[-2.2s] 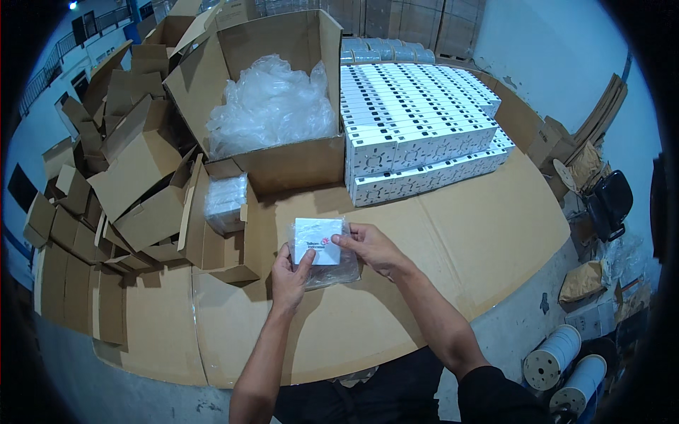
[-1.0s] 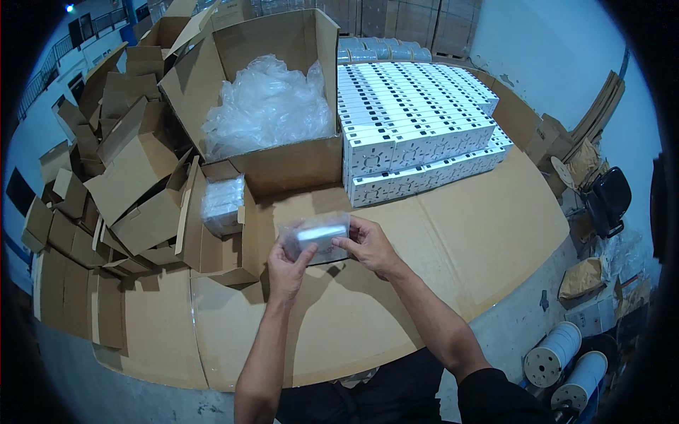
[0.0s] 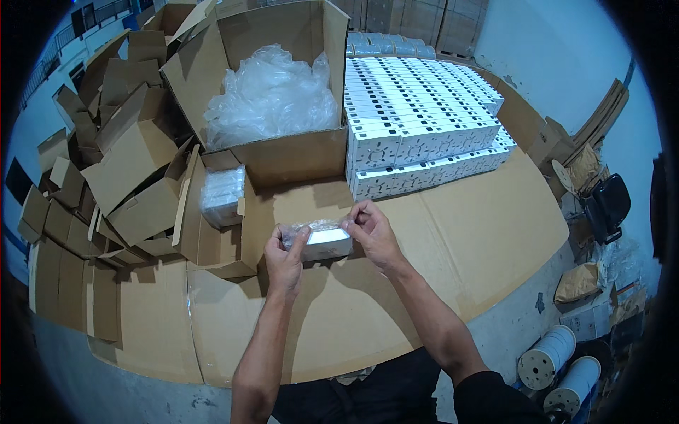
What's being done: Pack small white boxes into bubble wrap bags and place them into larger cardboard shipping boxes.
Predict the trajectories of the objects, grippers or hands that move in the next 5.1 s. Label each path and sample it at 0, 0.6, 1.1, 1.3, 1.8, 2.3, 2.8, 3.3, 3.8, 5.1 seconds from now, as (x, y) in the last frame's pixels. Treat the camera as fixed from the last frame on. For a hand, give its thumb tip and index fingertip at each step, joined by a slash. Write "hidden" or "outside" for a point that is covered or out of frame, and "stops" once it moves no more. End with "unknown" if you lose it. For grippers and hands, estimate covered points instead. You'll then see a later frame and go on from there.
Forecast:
small white box in clear bag: (324, 242) (324, 241) (326, 242) (326, 245) (270, 173) (238, 185) (227, 193) (236, 209) (237, 214) (226, 217)
left hand: (306, 228)/(301, 230) (289, 230)/(281, 229) (323, 249)/(318, 229) (325, 250)/(319, 233) (325, 287)/(314, 260) (330, 291)/(318, 265) (329, 291)/(316, 262) (332, 289)/(319, 262) (331, 292)/(319, 266) (307, 233)/(307, 221)
right hand: (343, 222)/(349, 222) (339, 239)/(335, 227) (343, 242)/(336, 226) (347, 245)/(339, 228) (306, 178)/(302, 172) (258, 195)/(256, 188) (257, 191)/(254, 179) (255, 202)/(255, 194) (248, 212)/(243, 198) (492, 141)/(494, 130)

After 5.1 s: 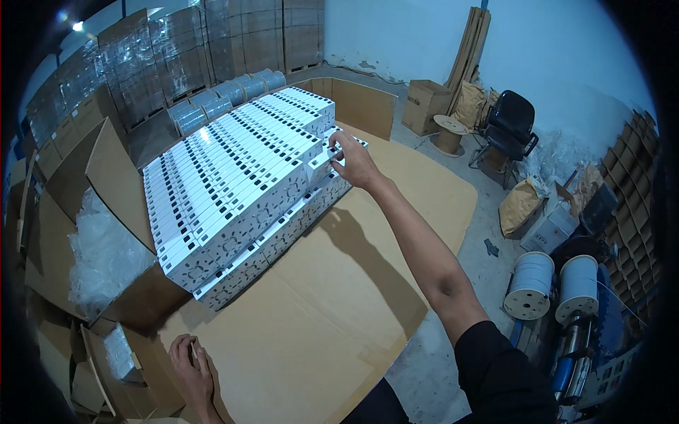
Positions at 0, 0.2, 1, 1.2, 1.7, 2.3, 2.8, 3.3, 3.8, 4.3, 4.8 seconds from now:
small white box with red logo: (326, 162) (333, 170) (194, 346) (191, 338) (200, 340) (193, 347) stops
clear plastic bag: hidden hidden hidden hidden hidden hidden hidden (117, 192) (159, 334) (223, 371) (234, 388)
left hand: (200, 353)/(194, 342) (201, 352)/(195, 342) (175, 351)/(184, 338) (193, 350)/(179, 334) (201, 355)/(185, 340) (174, 360)/(158, 347) (124, 195)/(120, 200) (104, 188)/(103, 187) (162, 360)/(158, 354) (215, 378)/(217, 374) (197, 382)/(210, 381)
right hand: (333, 160)/(328, 148) (345, 170)/(340, 157) (211, 341)/(200, 330) (215, 335)/(209, 324) (224, 337)/(213, 316) (242, 341)/(228, 315) (254, 349)/(243, 328) (251, 349)/(243, 329) (244, 344)/(243, 337) (238, 374)/(248, 376) (238, 378)/(243, 379)

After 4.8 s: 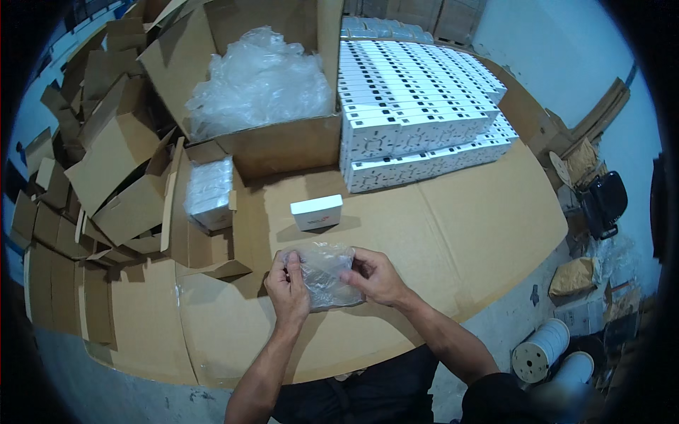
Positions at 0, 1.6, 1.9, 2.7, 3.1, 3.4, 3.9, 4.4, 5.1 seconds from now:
small white box with red logo: (317, 212) (317, 212) (317, 212) (317, 212) (317, 212) (322, 208) (331, 190) (330, 220) (317, 262)
clear plastic bag: (325, 276) (331, 268) (328, 268) (327, 253) (321, 252) (320, 258) (318, 261) stops
left hand: (289, 253)/(298, 259) (333, 279)/(322, 262) (328, 272)/(318, 259) (340, 284)/(319, 250) (331, 283)/(306, 246) (329, 289)/(306, 250) (324, 294)/(304, 252) (322, 291)/(303, 252) (312, 265)/(306, 251)
right hand: (339, 266)/(339, 271) (366, 233)/(363, 237) (342, 247)/(339, 240) (340, 252)/(320, 239) (345, 214)/(334, 190) (342, 216)/(341, 194) (355, 202)/(365, 198) (356, 209)/(367, 203) (337, 227)/(333, 223)

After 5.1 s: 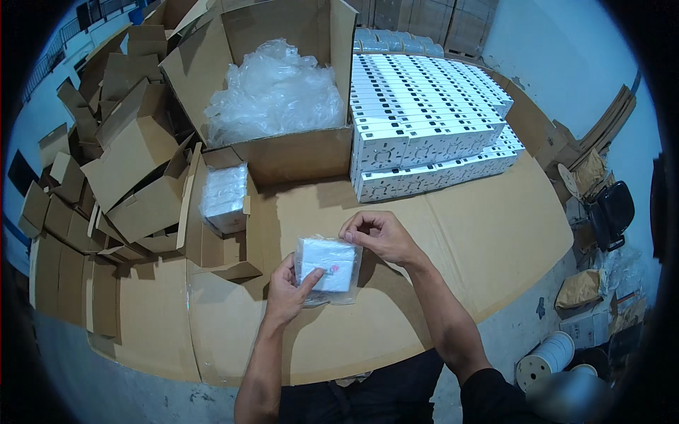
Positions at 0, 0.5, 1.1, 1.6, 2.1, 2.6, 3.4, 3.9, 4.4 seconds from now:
small white box with red logo: (327, 266) (318, 261) (322, 234) (329, 244) (330, 245) (331, 245) (332, 247) (338, 242) (257, 180)
clear plastic bag: (327, 270) (315, 255) (318, 229) (327, 243) (328, 243) (329, 243) (331, 247) (338, 242) (258, 178)
left hand: (321, 269)/(316, 256) (294, 248)/(301, 247) (283, 225)/(297, 222) (322, 241)/(320, 233) (311, 230)/(303, 235) (311, 229)/(302, 233) (327, 250)/(321, 232) (329, 263)/(315, 243) (336, 313)/(312, 283)
right hand: (347, 234)/(343, 230) (334, 241)/(328, 241) (339, 232)/(336, 209) (348, 237)/(342, 225) (347, 232)/(357, 233) (349, 245)/(341, 230) (348, 247)/(342, 232) (361, 235)/(355, 225) (292, 185)/(285, 172)

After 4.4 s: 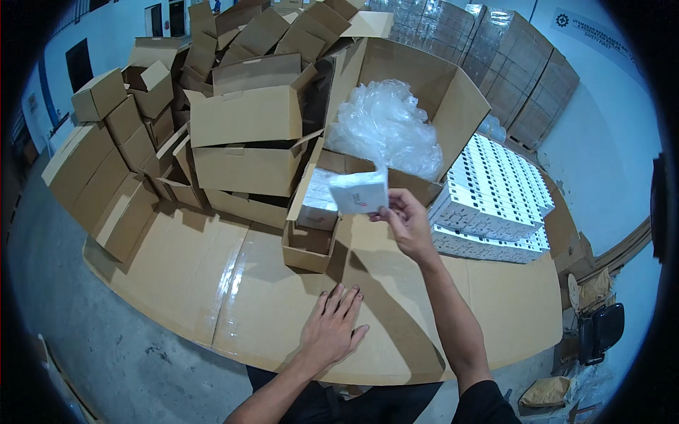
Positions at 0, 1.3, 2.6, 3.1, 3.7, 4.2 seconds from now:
small white box with red logo: (359, 193) (310, 221) stops
clear plastic bag: (359, 192) (310, 221) stops
small white box with red logo: hidden hidden (541, 229) (531, 242) (435, 264) (392, 241)
left hand: (367, 328)/(358, 296) (365, 328)/(356, 295) (369, 257)/(373, 243) (369, 259)/(372, 245) (383, 257)/(386, 254) (369, 247)/(370, 230)
right hand: (382, 210)/(380, 197) (322, 221)/(327, 214) (529, 233)/(534, 216) (531, 248)/(535, 238) (433, 271)/(439, 257) (395, 259)/(400, 253)

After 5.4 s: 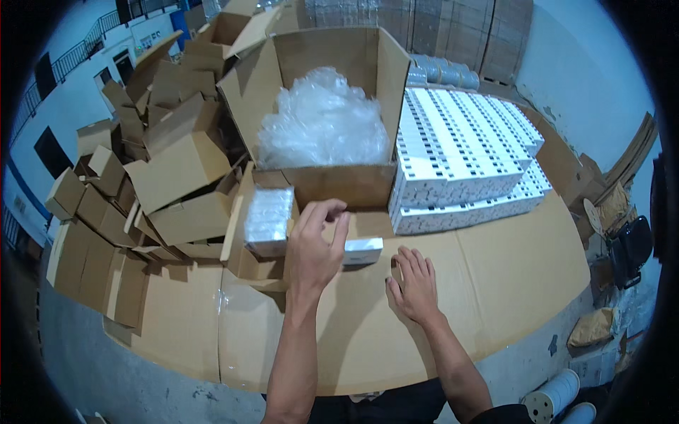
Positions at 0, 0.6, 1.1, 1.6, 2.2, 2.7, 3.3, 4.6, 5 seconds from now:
clear plastic bag: hidden hidden (279, 78) (363, 293) (366, 304) (358, 293) (367, 298) (359, 292) (363, 288)
left hand: (344, 212)/(341, 203) (275, 127)/(276, 125) (263, 93)/(258, 93) (340, 287)/(347, 292) (347, 286)/(352, 295) (321, 278)/(333, 285) (358, 293)/(353, 285) (371, 304)/(353, 280) (380, 311)/(360, 279)
right hand: (394, 280)/(401, 257) (393, 279)/(399, 256) (394, 280)/(400, 260) (379, 286)/(373, 281) (389, 274)/(387, 280) (380, 284)/(380, 288) (399, 272)/(391, 272) (375, 301)/(376, 289) (379, 307)/(362, 287)

